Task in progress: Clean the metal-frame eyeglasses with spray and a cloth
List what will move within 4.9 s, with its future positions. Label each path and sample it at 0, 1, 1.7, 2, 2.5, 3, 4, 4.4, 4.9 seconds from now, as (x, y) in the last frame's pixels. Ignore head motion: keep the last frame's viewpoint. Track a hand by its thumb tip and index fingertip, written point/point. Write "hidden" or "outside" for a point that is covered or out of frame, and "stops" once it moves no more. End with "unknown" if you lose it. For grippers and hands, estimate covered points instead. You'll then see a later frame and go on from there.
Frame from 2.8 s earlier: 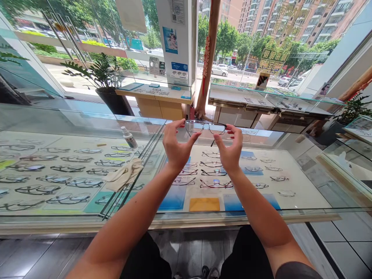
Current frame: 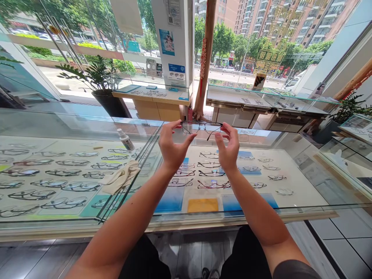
dark metal-frame eyeglasses: (202, 128) (202, 130) (201, 129) (207, 136) (209, 140) (204, 133) (186, 146) (182, 156) (184, 156)
left hand: (198, 134)/(182, 122) (197, 136)/(182, 120) (198, 136)/(185, 119) (205, 143)/(196, 124) (208, 149)/(201, 127) (207, 141)/(206, 143) (184, 147)/(183, 147) (179, 155)/(181, 157) (182, 153)/(181, 153)
right hand: (216, 133)/(222, 124) (223, 130)/(222, 126) (223, 131)/(219, 127) (213, 136)/(212, 137) (213, 140)/(210, 142) (209, 137)/(207, 137) (217, 133)/(218, 147) (218, 133)/(219, 147) (221, 134)/(224, 146)

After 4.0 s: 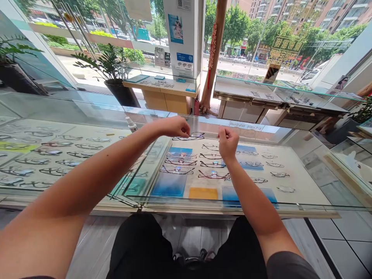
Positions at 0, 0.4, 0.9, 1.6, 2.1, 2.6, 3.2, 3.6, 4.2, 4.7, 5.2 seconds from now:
dark metal-frame eyeglasses: (189, 136) (185, 146) stops
bunch of thin dark and red eyeglasses: (214, 170) (214, 170) (214, 170) (214, 170) (214, 170) (214, 170) (211, 167) (212, 171) (204, 256) (204, 184) (203, 172)
white drawer with wooden front: hidden hidden hidden (191, 216) (195, 223) (199, 231) (195, 245) stops
hinged glass display case door: hidden hidden hidden hidden hidden (200, 204) (194, 235) (195, 234) (194, 244) stops
left hand: (187, 138)/(186, 138) (182, 145)/(184, 147) (185, 144)/(184, 144) (180, 211)/(181, 213) unknown
right hand: (220, 126)/(220, 139) (220, 125)/(221, 139) (224, 126)/(226, 139) (262, 196)/(260, 205) (230, 180)/(230, 179) (218, 174)/(219, 172) (217, 169)/(217, 170) (219, 173)/(218, 175) (216, 251)/(218, 253) (210, 184)/(208, 185) (209, 172)/(208, 173)

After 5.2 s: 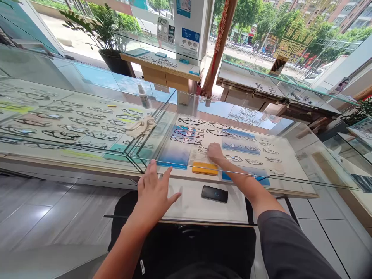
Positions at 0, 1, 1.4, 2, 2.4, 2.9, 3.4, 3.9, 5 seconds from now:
bunch of thin dark eyeglasses: (219, 129) (219, 129) (219, 129) (219, 129) (214, 128) (215, 127) (217, 133) (207, 198) (209, 140)
left hand: (174, 189)/(168, 168) (174, 188)/(169, 170) (174, 188)/(169, 170) (174, 186)/(169, 170) (164, 166)/(159, 154) (128, 122)/(123, 121) (133, 126)/(120, 121) (135, 126)/(122, 125) (135, 125)/(123, 127)
right hand: (209, 150)/(208, 151) (207, 153)/(205, 153) (205, 152)/(205, 153) (218, 146)/(220, 149) (219, 133)/(219, 131) (220, 129)/(218, 128) (225, 135)/(222, 134) (220, 193)/(220, 193) (213, 142)/(211, 142)

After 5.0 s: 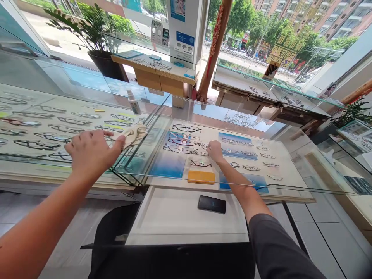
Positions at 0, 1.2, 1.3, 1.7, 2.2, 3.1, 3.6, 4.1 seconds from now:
bunch of thin dark eyeglasses: (206, 147) (202, 140) stops
right hand: (210, 148)/(208, 148) (207, 140)/(205, 140) (207, 141)/(205, 141) (206, 143)/(205, 144) (208, 144)/(206, 144) (170, 187)/(168, 191) (174, 170)/(170, 176) (181, 148)/(183, 146)

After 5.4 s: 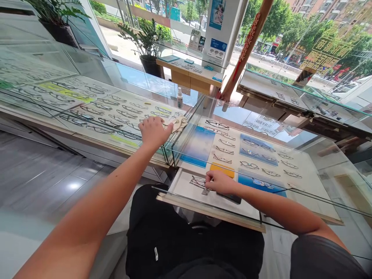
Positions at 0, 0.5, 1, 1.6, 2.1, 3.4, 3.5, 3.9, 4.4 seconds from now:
bunch of reddish eyeglasses with tags: (199, 183) (197, 148) (191, 154) (191, 153) (193, 152) (196, 151) stops
right hand: (207, 186)/(209, 186) (201, 151)/(201, 152) (195, 157)/(195, 157) (194, 157)/(195, 158) (197, 153)/(197, 154) (210, 162)/(207, 167) (220, 140)/(214, 144) (215, 129)/(218, 127) (217, 127)/(216, 126)

